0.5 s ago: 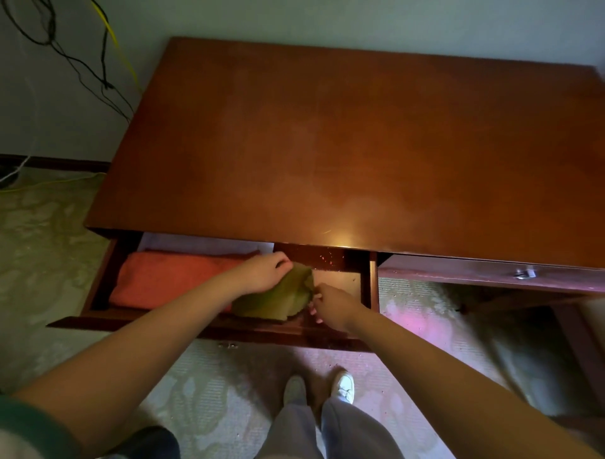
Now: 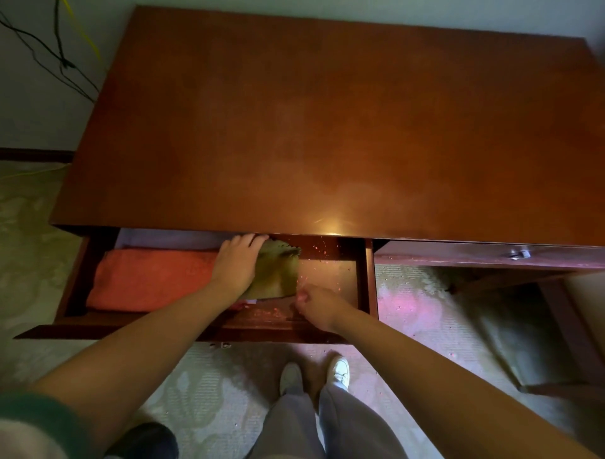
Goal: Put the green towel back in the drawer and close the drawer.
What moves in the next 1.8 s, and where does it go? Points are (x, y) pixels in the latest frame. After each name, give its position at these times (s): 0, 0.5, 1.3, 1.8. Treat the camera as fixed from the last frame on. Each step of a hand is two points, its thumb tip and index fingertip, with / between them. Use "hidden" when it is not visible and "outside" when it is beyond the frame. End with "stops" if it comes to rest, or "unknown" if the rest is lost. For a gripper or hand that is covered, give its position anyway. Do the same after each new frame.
green towel: (270, 271) (266, 275) (274, 250) hidden
wooden desk drawer: (216, 298) (216, 298) (227, 264) (237, 245)
left hand: (251, 256)/(265, 236) (278, 295)/(278, 287) (264, 288)/(266, 221) (268, 235)/(275, 186)
right hand: (297, 297)/(296, 300) (291, 294)/(293, 302) (282, 284)/(287, 216) (286, 235)/(295, 182)

